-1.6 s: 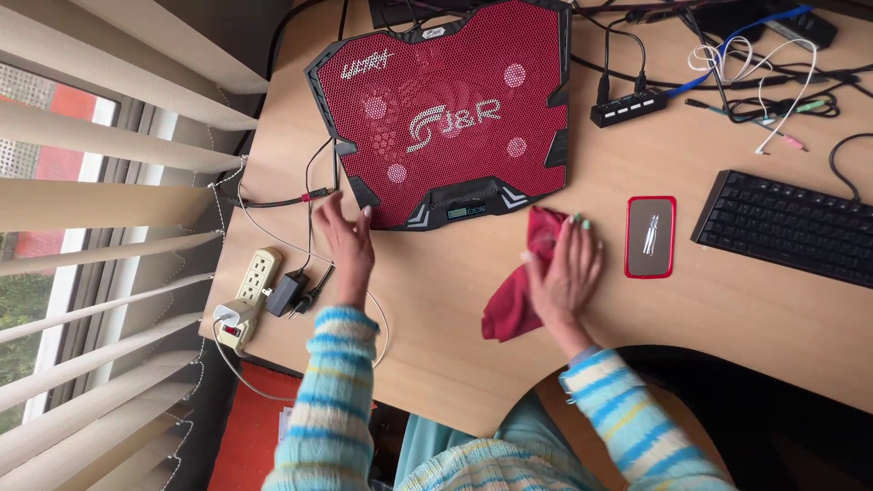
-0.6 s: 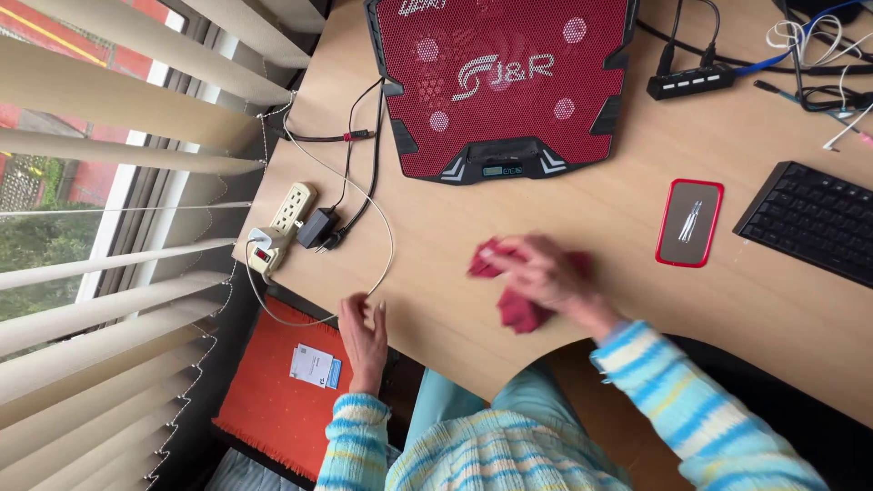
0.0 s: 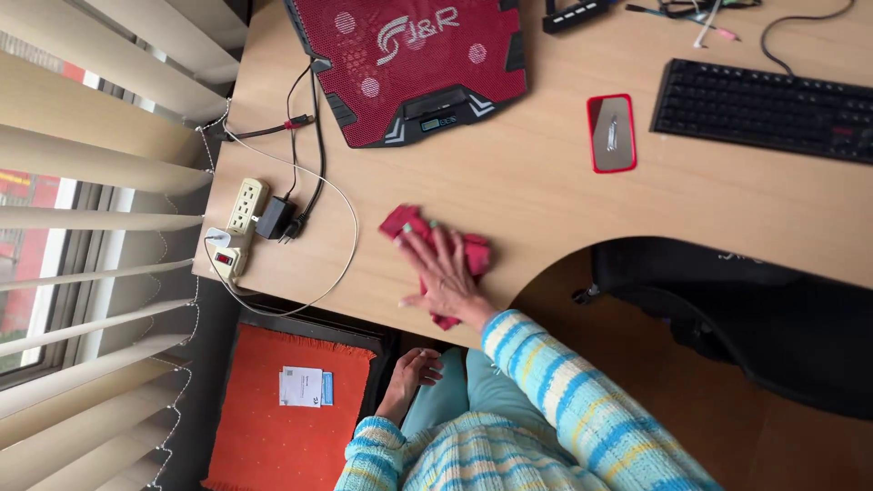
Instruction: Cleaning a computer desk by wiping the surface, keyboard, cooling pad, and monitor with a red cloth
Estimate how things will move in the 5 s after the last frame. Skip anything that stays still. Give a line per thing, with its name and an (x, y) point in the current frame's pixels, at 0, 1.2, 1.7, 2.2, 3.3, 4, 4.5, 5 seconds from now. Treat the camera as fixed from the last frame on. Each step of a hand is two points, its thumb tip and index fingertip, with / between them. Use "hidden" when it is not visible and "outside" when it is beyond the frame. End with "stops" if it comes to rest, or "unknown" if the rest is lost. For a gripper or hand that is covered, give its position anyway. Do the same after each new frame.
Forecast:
red cloth: (439, 262) (660, 225) (857, 244) (859, 233) (704, 226) (699, 229) (701, 211) (715, 180)
left hand: (424, 352)/(437, 355) (470, 334)/(463, 345) (473, 318)/(474, 321) (471, 318)/(472, 325) (496, 317)/(477, 325) (390, 296)/(375, 288) (384, 293)/(370, 301) (382, 297)/(372, 307)
right hand: (401, 306)/(401, 240) (674, 239)/(626, 230) (835, 274)/(833, 214) (843, 235)/(835, 205) (670, 226)/(708, 181) (659, 223)/(718, 177) (663, 224)/(717, 179) (658, 193)/(682, 159)

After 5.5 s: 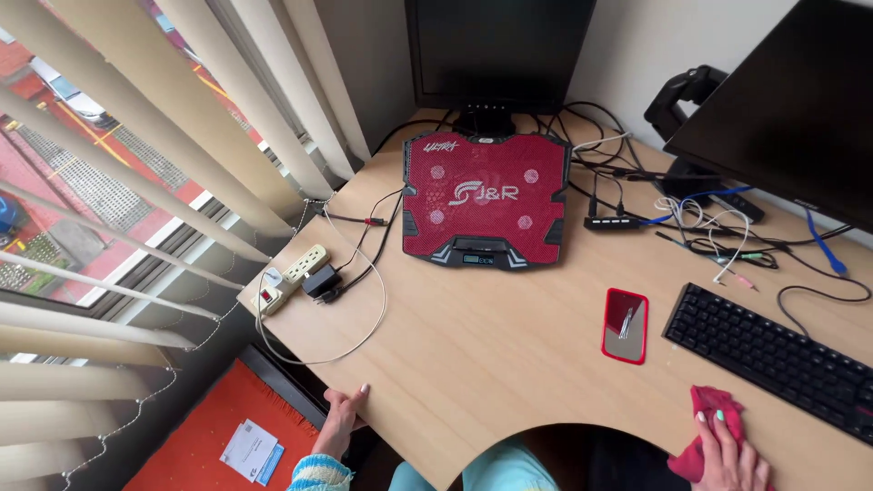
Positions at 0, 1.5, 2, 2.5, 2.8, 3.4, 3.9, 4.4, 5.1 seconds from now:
red cloth: (713, 436) hidden hidden (714, 430) (731, 463) (736, 452) (734, 454) outside outside
black mesh office chair: (628, 464) (628, 464) (628, 464) (628, 464) (628, 464) (628, 464) (628, 464) (628, 464) outside
left hand: (365, 381)/(348, 387) (363, 385)/(349, 392) (365, 385)/(353, 389) (364, 384)/(351, 388) (369, 385)/(355, 395) (368, 384)/(358, 401) (365, 382)/(353, 401) outside outside

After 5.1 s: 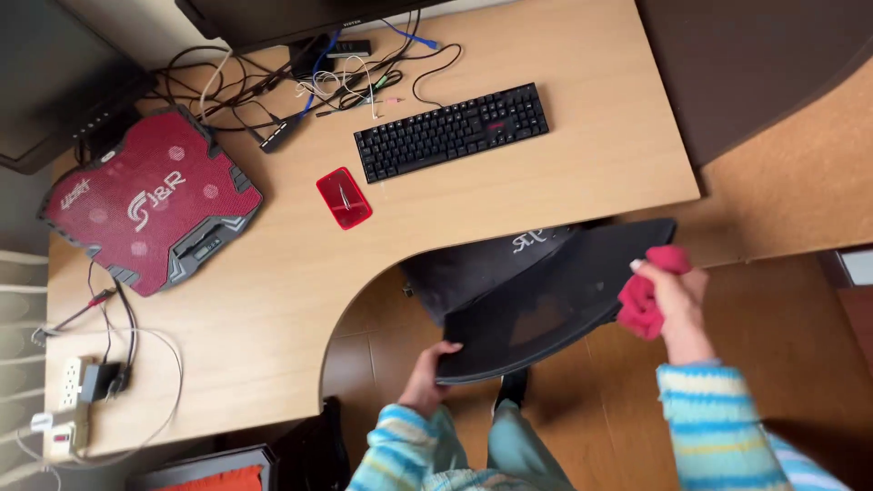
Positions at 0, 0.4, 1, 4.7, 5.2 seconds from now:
red cloth: (651, 291) (571, 322) (649, 244) (633, 21) (599, 21)
black mesh office chair: (539, 303) (484, 319) (417, 317) hidden hidden
left hand: (457, 363)/(459, 340) (363, 371)/(366, 369) (318, 358)/(286, 356) unknown
right hand: (631, 260)/(647, 264) (560, 294)/(575, 283) (650, 226)/(662, 211) (606, 23)/outside (572, 23)/outside

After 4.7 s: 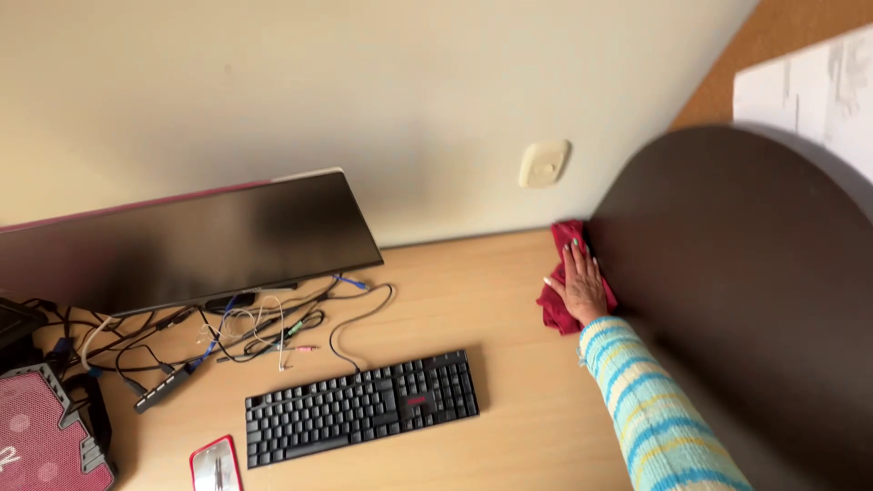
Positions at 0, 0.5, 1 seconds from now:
red cloth: (573, 278) (538, 273) (524, 332)
right hand: (545, 278)/(565, 245) (510, 272)/(526, 243) (496, 335)/(497, 305)

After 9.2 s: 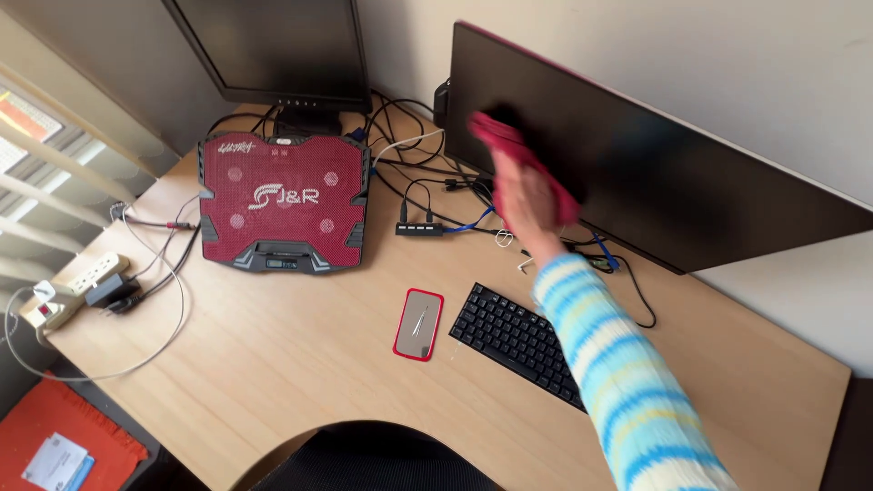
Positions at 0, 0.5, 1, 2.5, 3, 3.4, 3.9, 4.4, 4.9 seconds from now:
red cloth: (525, 170) (551, 214) (779, 402) outside outside outside outside outside outside
black mesh office chair: (375, 461) (375, 461) outside (382, 484) stops
right hand: (500, 189)/(503, 157) (537, 223)/(525, 216) (759, 377)/(765, 363) outside outside outside outside outside outside

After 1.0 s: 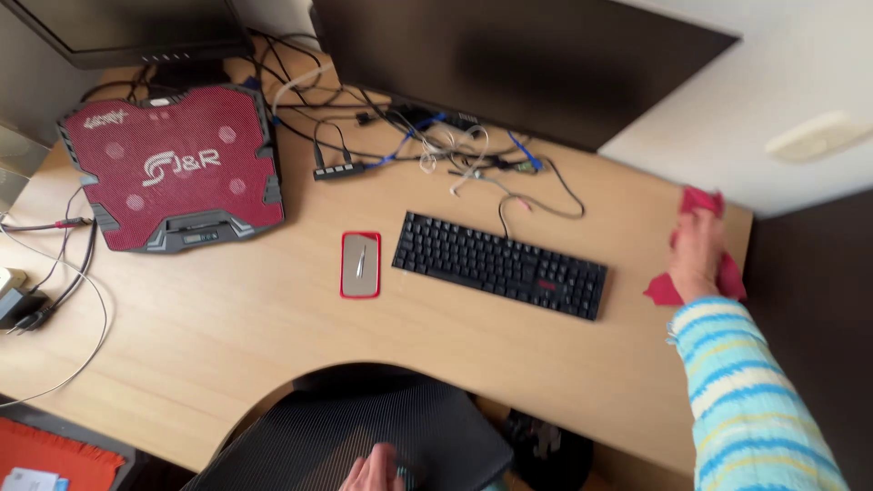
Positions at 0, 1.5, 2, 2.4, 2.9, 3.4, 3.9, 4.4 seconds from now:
red cloth: (697, 254) outside outside outside outside outside outside outside
left hand: (393, 481)/(393, 462) outside outside outside outside outside outside outside
right hand: (679, 236)/(682, 223) outside outside outside outside outside outside outside

